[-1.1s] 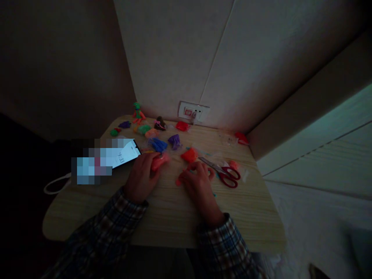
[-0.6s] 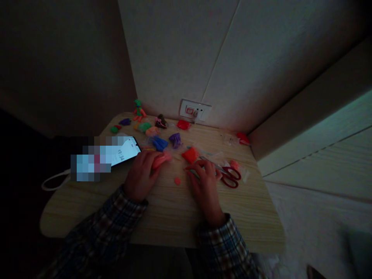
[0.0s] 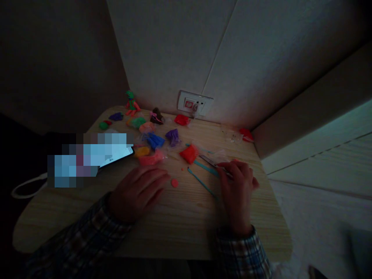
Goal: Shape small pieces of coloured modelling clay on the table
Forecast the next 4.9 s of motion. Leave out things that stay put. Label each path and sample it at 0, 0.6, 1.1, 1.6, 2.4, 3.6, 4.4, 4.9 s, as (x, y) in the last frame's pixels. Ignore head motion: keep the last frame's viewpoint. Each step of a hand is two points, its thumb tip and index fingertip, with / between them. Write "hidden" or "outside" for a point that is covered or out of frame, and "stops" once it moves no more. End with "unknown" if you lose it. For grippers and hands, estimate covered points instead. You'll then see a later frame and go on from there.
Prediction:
teal plastic clay knife: (208, 168) (208, 168) (202, 172) (206, 165) (202, 169) (192, 180) stops
left hand: (161, 188)/(171, 180) (163, 195)/(178, 187) (165, 193)/(180, 186) (164, 194)/(180, 185) (164, 196)/(179, 188) (166, 194)/(178, 189) (165, 194)/(176, 190) (163, 191)/(175, 186)
right hand: (221, 169)/(219, 166) (214, 174)/(213, 170) (208, 174)/(206, 176) (213, 168)/(212, 171) (203, 174)/(205, 176) (207, 192)/(198, 190) (200, 189)/(197, 192) (201, 192)/(195, 193)

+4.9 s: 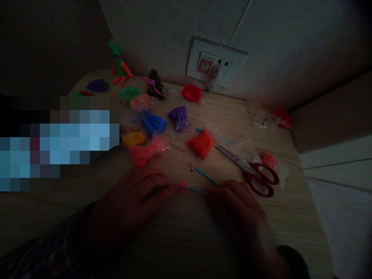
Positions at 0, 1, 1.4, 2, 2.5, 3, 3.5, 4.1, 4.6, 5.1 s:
left hand: (161, 199)/(179, 190) (162, 199)/(179, 192) (163, 198)/(179, 191) (166, 197)/(178, 191) (165, 200)/(179, 191) (162, 196)/(178, 189) (166, 202)/(181, 194) (166, 203)/(180, 197) (170, 202)/(183, 194) (171, 201)/(182, 195)

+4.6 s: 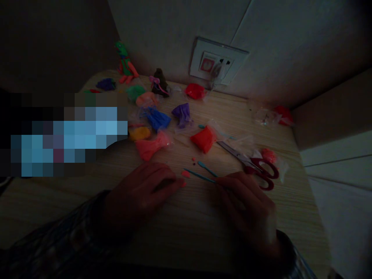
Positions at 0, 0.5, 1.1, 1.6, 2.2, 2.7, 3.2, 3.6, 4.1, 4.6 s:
teal plastic clay knife: (212, 181) (211, 181) (211, 181) (211, 180) (216, 177) (215, 176) (216, 175) (213, 175) (228, 170) (230, 169)
left hand: (174, 191)/(186, 185) (175, 189)/(185, 185) (174, 191)/(186, 184) (166, 190)/(184, 181) (145, 148)/(127, 105) (170, 180)/(179, 170) (183, 187)/(184, 182) (184, 178)/(187, 173) (193, 161)/(195, 161) (192, 159)/(192, 160)
right hand: (222, 186)/(212, 187) (221, 187)/(212, 188) (219, 187)/(213, 187) (220, 186)/(213, 185) (222, 183)/(216, 183) (221, 182)/(216, 184) (223, 178)/(217, 179) (220, 179)/(214, 179) (237, 175)/(230, 173) (238, 174)/(232, 172)

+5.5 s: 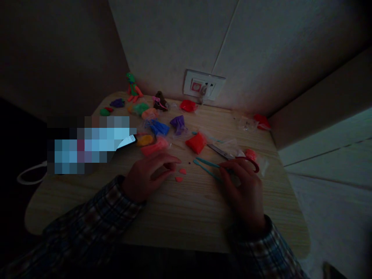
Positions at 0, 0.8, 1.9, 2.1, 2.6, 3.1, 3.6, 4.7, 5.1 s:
left hand: (173, 167)/(178, 164) (177, 170)/(184, 165) (173, 168)/(180, 166) (174, 168)/(180, 166) (172, 166)/(178, 164) (173, 167)/(178, 166) (176, 171)/(181, 169) (181, 178)/(179, 178) (180, 177)/(179, 180)
right hand: (223, 170)/(219, 169) (222, 170)/(218, 169) (223, 168)/(219, 165) (223, 169)/(218, 165) (221, 169)/(217, 166) (223, 169)/(218, 166) (223, 168)/(218, 166) (185, 175)/(179, 172) (191, 173)/(188, 177)

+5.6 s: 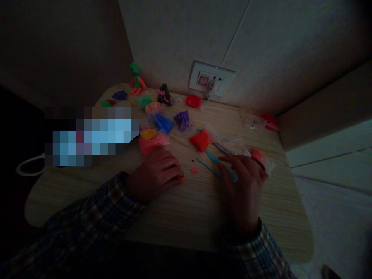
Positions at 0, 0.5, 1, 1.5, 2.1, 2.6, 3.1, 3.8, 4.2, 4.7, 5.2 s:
teal plastic clay knife: (220, 165) (216, 166) (202, 180) (197, 184) (196, 184) (196, 185) (195, 185) (197, 187) (210, 180) (206, 181) (206, 180)
left hand: (185, 178)/(182, 177) (182, 175)/(179, 177) (182, 178)/(179, 175) (182, 176)/(184, 171) (183, 178)/(185, 173) (184, 179)/(187, 176) (184, 178)/(187, 176) (184, 179)/(189, 175) (184, 177)/(189, 173) (186, 185)/(191, 174) (187, 183)/(194, 173)
right hand: (219, 164)/(216, 160) (221, 166)/(220, 166) (207, 183)/(203, 182) (204, 187)/(200, 191) (203, 187)/(201, 194) (202, 189)/(200, 197) (202, 188)/(198, 196) (204, 190)/(202, 198) (217, 185)/(214, 190) (210, 186)/(209, 190) (209, 185)/(207, 188)

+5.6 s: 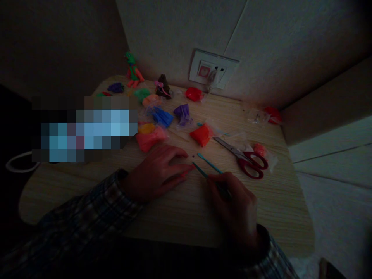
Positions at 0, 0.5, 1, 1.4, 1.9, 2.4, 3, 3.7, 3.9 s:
teal plastic clay knife: (206, 177) (205, 176) (202, 175) (205, 176) (209, 180) (228, 168) (224, 170) (215, 156) (215, 156)
left hand: (185, 176)/(192, 169) (185, 176)/(194, 169) (185, 175)/(191, 169) (186, 174)/(192, 168) (185, 174)/(192, 169) (197, 172)/(197, 168) (196, 167)/(194, 169) (193, 161)/(193, 164) (187, 153)/(191, 153)
right hand: (210, 182)/(209, 184) (210, 182)/(208, 186) (207, 183)/(206, 187) (209, 182)/(208, 187) (212, 186)/(211, 190) (228, 170)/(229, 172) (223, 169)/(219, 168) (209, 166)/(204, 166) (208, 167)/(200, 166)

